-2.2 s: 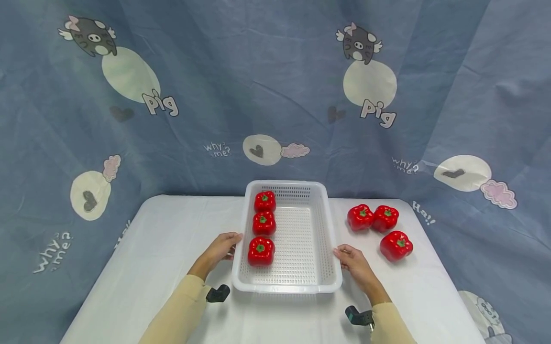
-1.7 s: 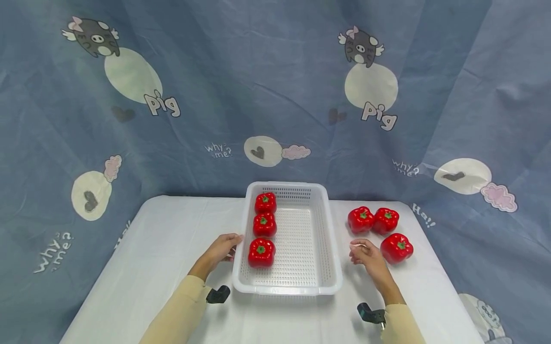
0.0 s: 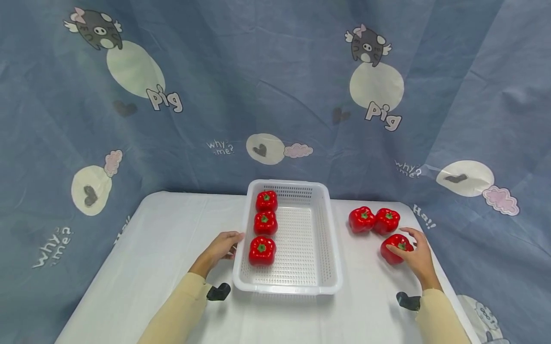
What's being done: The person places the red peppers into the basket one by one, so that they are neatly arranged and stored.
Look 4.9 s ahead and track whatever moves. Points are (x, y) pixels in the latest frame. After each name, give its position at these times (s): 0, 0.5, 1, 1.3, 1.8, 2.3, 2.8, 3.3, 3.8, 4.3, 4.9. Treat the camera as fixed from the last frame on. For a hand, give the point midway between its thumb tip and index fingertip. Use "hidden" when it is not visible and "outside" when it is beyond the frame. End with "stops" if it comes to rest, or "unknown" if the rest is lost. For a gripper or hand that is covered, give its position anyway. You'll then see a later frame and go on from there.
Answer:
red bell pepper: (397, 248) (397, 248) (397, 249) (396, 249) (396, 251) (395, 246) (391, 235) (374, 220) (355, 208) (337, 202) (322, 198)
right hand: (386, 236) (385, 240) (386, 242) (385, 242) (387, 243) (384, 238) (379, 227) (361, 213) (342, 203) (325, 198) (311, 194)

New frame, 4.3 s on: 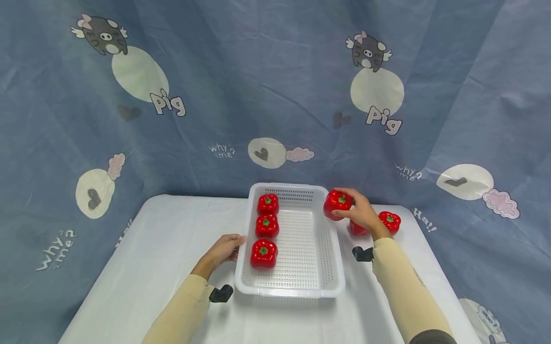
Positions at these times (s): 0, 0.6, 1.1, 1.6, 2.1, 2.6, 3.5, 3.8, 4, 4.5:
red bell pepper: (338, 204) (324, 200) (313, 202) (304, 204) (297, 208) stops
right hand: (327, 201) (312, 197) (302, 199) (292, 200) (284, 204) unknown

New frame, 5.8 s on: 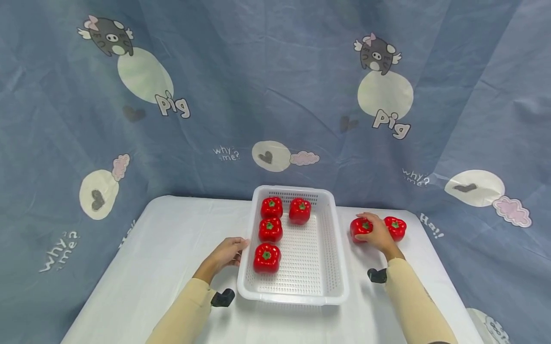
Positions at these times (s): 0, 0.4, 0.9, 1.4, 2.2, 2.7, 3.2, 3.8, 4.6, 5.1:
red bell pepper: (362, 228) (360, 230) (361, 231) (358, 232) (359, 228) (359, 225) (354, 221) (337, 218) (316, 223) (307, 227)
right hand: (348, 224) (346, 228) (348, 229) (345, 228) (346, 224) (346, 221) (343, 217) (326, 215) (304, 219) (295, 222)

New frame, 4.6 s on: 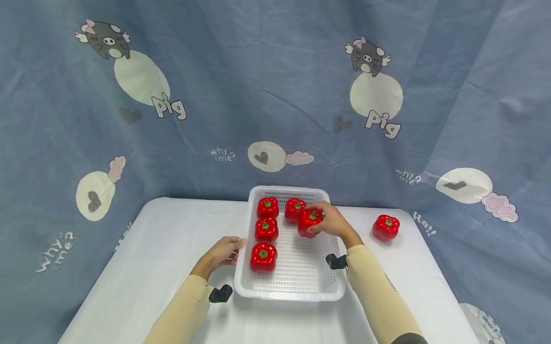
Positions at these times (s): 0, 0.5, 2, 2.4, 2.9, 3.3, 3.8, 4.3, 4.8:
red bell pepper: (311, 222) (303, 226) (295, 230) stops
right hand: (300, 218) (291, 221) (291, 224) (308, 214) (335, 206) (351, 208) (365, 215) (369, 222) (372, 226)

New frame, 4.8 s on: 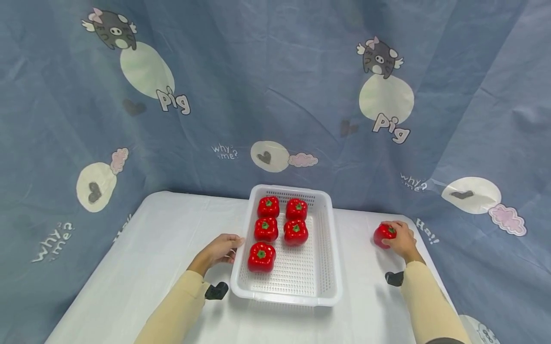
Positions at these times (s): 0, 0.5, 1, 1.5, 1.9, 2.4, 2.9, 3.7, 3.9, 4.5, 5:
red bell pepper: (386, 235) (387, 236) (380, 240) (373, 232) (367, 228) (358, 227) (346, 229) (321, 239) (316, 244) (307, 254) (301, 256)
right hand: (374, 232) (375, 232) (368, 233) (359, 226) (354, 222) (346, 222) (334, 225) (309, 238) (303, 243) (295, 251) (289, 254)

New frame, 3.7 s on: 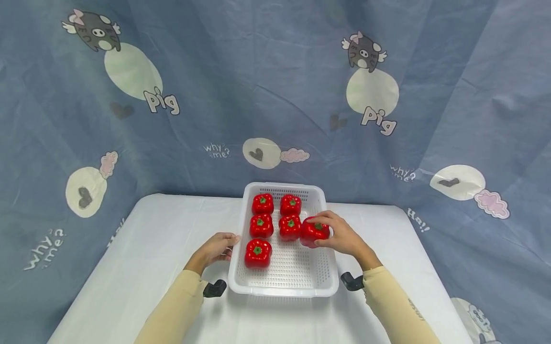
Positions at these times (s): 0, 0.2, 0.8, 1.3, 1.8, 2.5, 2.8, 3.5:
red bell pepper: (314, 231) (310, 237) (303, 247) (298, 249) (295, 253) (293, 256) stops
right hand: (303, 232) (298, 237) (290, 246) (285, 249) (283, 253) (280, 256) (282, 256) (285, 254)

